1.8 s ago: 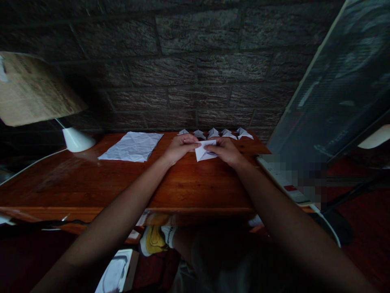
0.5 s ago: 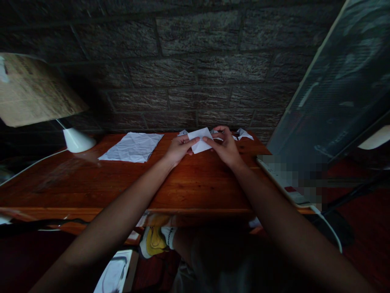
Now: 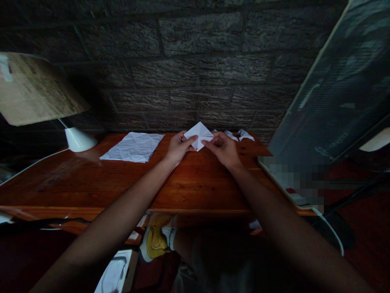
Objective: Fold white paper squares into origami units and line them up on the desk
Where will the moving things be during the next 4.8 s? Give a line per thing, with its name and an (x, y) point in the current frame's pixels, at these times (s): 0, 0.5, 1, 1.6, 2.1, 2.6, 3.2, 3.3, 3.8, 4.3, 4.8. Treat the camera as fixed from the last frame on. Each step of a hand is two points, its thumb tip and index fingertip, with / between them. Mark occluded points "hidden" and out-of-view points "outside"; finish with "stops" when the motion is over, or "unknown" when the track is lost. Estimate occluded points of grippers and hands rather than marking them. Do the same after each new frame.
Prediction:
right hand: (203, 141)/(208, 139) (205, 139)/(209, 137) (204, 139)/(210, 136) (204, 140)/(203, 138) (204, 146)/(199, 143) (201, 146)/(198, 143) (201, 148)/(202, 140) (201, 148)/(202, 140) (204, 140)/(202, 140) (204, 143)/(203, 143) (203, 144)/(203, 144)

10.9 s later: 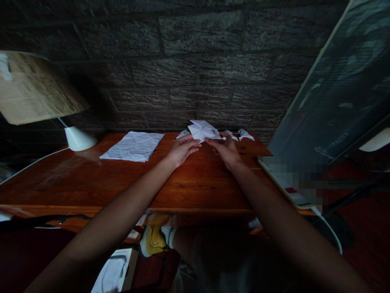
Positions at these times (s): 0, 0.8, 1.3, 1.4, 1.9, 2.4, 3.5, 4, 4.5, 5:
left hand: (201, 142)/(200, 138) (205, 142)/(203, 142) (203, 140)/(201, 137) (202, 139)/(201, 137) (203, 140)/(200, 139) (203, 140)/(201, 139) (203, 139)/(199, 140) (203, 137)/(198, 143) (204, 139)/(198, 146) (204, 140)/(199, 147)
right hand: (205, 139)/(211, 135) (205, 141)/(208, 146) (203, 143)/(206, 147) (202, 142)/(205, 148) (199, 145)/(203, 149) (198, 148)/(198, 149) (198, 150)/(198, 150) (200, 149)/(200, 149) stops

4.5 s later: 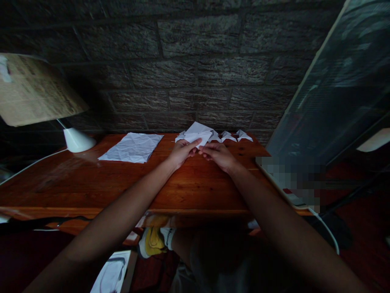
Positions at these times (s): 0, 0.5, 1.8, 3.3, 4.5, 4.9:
white folded origami paper: (199, 134) (198, 134) (194, 133) (197, 141) (195, 146) (197, 148)
left hand: (203, 140)/(196, 147) (202, 141)/(197, 148) (198, 135)/(195, 142) (199, 140)/(198, 135) (197, 141)/(196, 138) (199, 144)/(198, 140)
right hand: (198, 148)/(199, 152) (197, 148)/(197, 152) (195, 147)/(193, 151) (198, 133)/(199, 131) (202, 145)/(200, 139) (201, 142)/(200, 144)

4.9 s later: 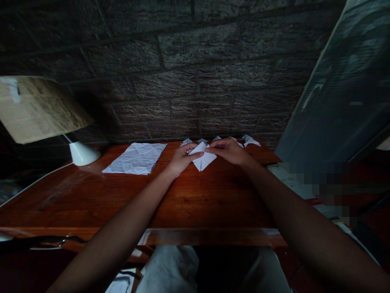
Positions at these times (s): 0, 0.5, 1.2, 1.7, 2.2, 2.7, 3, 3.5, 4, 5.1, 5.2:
white folded origami paper: (202, 157) (206, 160) (206, 161) (206, 161) (202, 157) (202, 157) (202, 158) (201, 157) (201, 154) (208, 151) (208, 151)
left hand: (204, 153)/(203, 148) (207, 156)/(206, 147) (204, 151)/(205, 145) (203, 148)/(204, 148) (199, 144)/(201, 144) (199, 144)/(201, 142) (202, 145)/(201, 144) (201, 145)/(199, 144) (199, 143)/(198, 143) stops
right hand: (206, 151)/(205, 152) (204, 149)/(206, 148) (202, 150)/(205, 148) (202, 149)/(204, 149) (205, 149)/(202, 146) (204, 148)/(203, 146) (203, 148)/(202, 147) (200, 154)/(199, 149) (200, 152)/(200, 146) (204, 150)/(204, 149) (204, 150)/(203, 149)

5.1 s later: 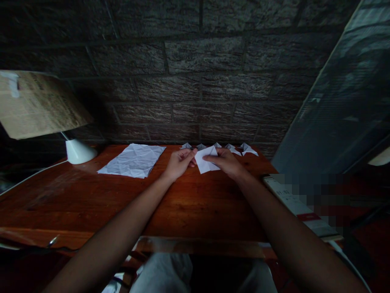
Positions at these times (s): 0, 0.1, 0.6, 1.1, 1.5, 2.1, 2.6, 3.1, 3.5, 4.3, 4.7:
white folded origami paper: (207, 160) (206, 159) (205, 165) (206, 168) (204, 162) (193, 149) (196, 150) (195, 149) (193, 149) stops
left hand: (198, 149)/(197, 158) (198, 149)/(196, 158) (204, 156)/(198, 162) (203, 158)/(199, 166) (203, 156)/(196, 165) (189, 146)/(187, 152) (197, 155)/(194, 153) (196, 152)/(192, 154) (194, 150)/(192, 151) (193, 150)/(191, 150) (197, 150)/(193, 150)
right hand: (202, 158)/(202, 156) (202, 158)/(202, 157) (200, 163)/(202, 158) (201, 167)/(200, 153) (201, 162)/(200, 155) (203, 148)/(204, 147) (203, 149)/(210, 146) (199, 152)/(200, 155) (198, 157)/(194, 153) (198, 153)/(196, 151) (197, 154)/(197, 151)

